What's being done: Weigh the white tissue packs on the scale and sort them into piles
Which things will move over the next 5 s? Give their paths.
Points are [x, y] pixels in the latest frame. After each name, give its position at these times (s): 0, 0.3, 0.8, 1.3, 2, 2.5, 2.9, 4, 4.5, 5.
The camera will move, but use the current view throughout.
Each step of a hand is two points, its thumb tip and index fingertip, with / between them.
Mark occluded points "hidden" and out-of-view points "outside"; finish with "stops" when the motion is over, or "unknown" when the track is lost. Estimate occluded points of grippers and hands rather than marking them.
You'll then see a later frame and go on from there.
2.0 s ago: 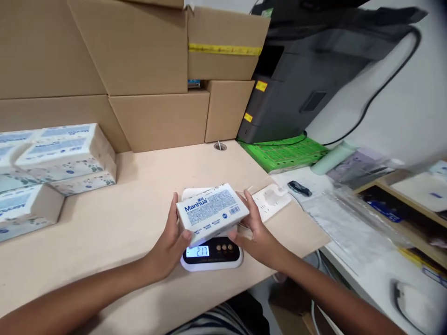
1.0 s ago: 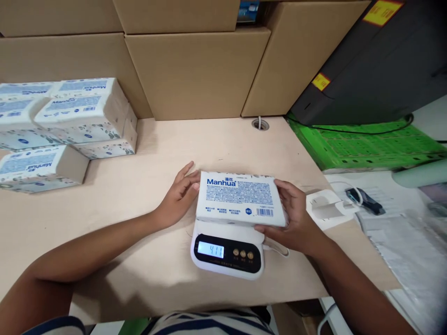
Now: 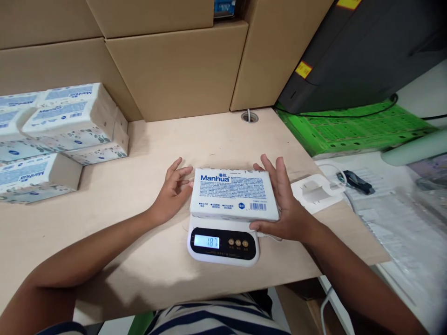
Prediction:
white Manhua tissue pack: [234, 195] [232, 194] [233, 196] [227, 173] [213, 115] [214, 115] [220, 118] stops
white Manhua tissue pack: [36, 179] [36, 179] [36, 179] [36, 179] [36, 179] [36, 179] [36, 179] [36, 179] [50, 192] [47, 193]
left hand: [197, 186]/[195, 171] [174, 177]/[180, 158] unknown
right hand: [246, 229]/[277, 155] [312, 198]/[286, 157] [281, 210]/[265, 176] [240, 148]/[264, 112] [209, 138]/[205, 113] [209, 139]/[206, 113] [167, 138]/[165, 126] [82, 178]/[110, 164] [62, 185]/[95, 165] unknown

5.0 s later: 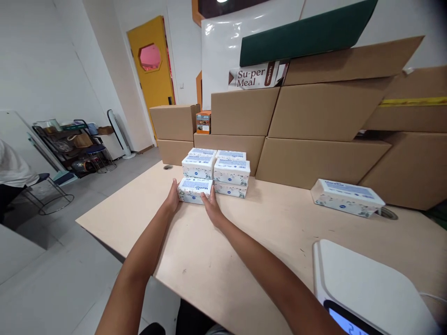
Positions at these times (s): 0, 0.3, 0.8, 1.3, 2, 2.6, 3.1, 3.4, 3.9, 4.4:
white Manhua tissue pack: [195, 191] [188, 166] outside [378, 218] [361, 211] [402, 274] [398, 257] [396, 263] [399, 261] [403, 266]
left hand: [175, 176]/[192, 179] [156, 159]/[181, 153] [333, 193]/[358, 144] [314, 218]/[313, 204] [329, 199]/[319, 187] [348, 268]/[335, 214] [338, 268]/[344, 220] [344, 279]/[332, 212] [346, 273]/[334, 215] [346, 283]/[347, 226]

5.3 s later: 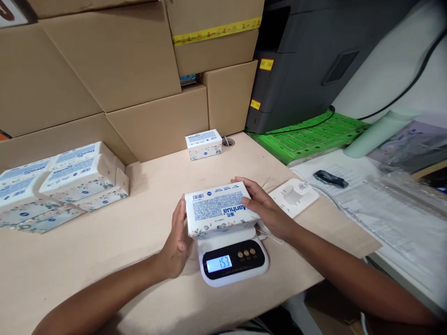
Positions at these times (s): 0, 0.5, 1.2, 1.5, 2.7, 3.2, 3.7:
white Manhua tissue pack: [221, 210] [221, 210] [224, 211] [225, 211] [216, 205] [195, 135] [192, 134]
right hand: [238, 198]/[231, 181] [239, 197]/[234, 181] [258, 191]/[238, 177] [260, 187]/[237, 176] [256, 195]/[231, 177] [199, 138]/[200, 117] [202, 142]/[197, 119]

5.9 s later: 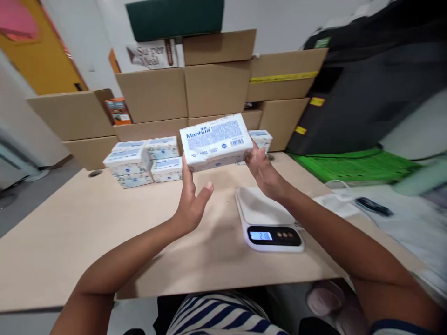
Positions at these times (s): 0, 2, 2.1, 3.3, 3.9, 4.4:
white Manhua tissue pack: [217, 141] [287, 185] stops

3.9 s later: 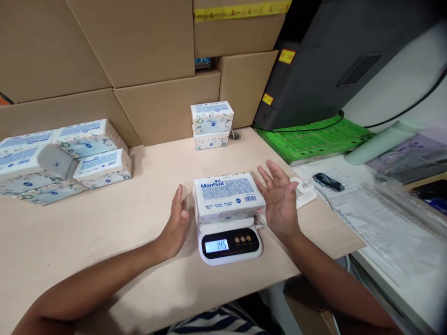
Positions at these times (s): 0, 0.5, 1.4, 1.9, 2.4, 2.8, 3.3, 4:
white Manhua tissue pack: [228, 198] [228, 198] [221, 178] [219, 148] [211, 151] [209, 151] [211, 148] [213, 158]
left hand: [183, 209]/[179, 185] [175, 204]/[170, 185] [169, 188]/[172, 153] [197, 161]/[191, 154] [190, 161]/[190, 156] [191, 164]/[195, 157] [186, 171]/[184, 158] [98, 193]/[71, 187]
right hand: [295, 182]/[268, 160] [299, 176]/[273, 156] [251, 230]/[255, 148] [204, 164]/[206, 141] [200, 163]/[199, 149] [197, 160]/[198, 147] [191, 160]/[194, 146] [123, 166]/[130, 156]

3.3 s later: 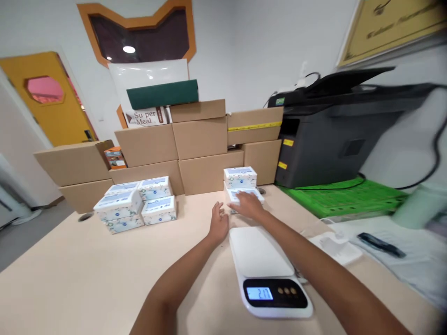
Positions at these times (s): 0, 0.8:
white Manhua tissue pack: [244, 197] [246, 206]
left hand: [223, 215]/[221, 204] [157, 224]/[140, 217]
right hand: [227, 205]/[230, 195] [174, 205]/[179, 199]

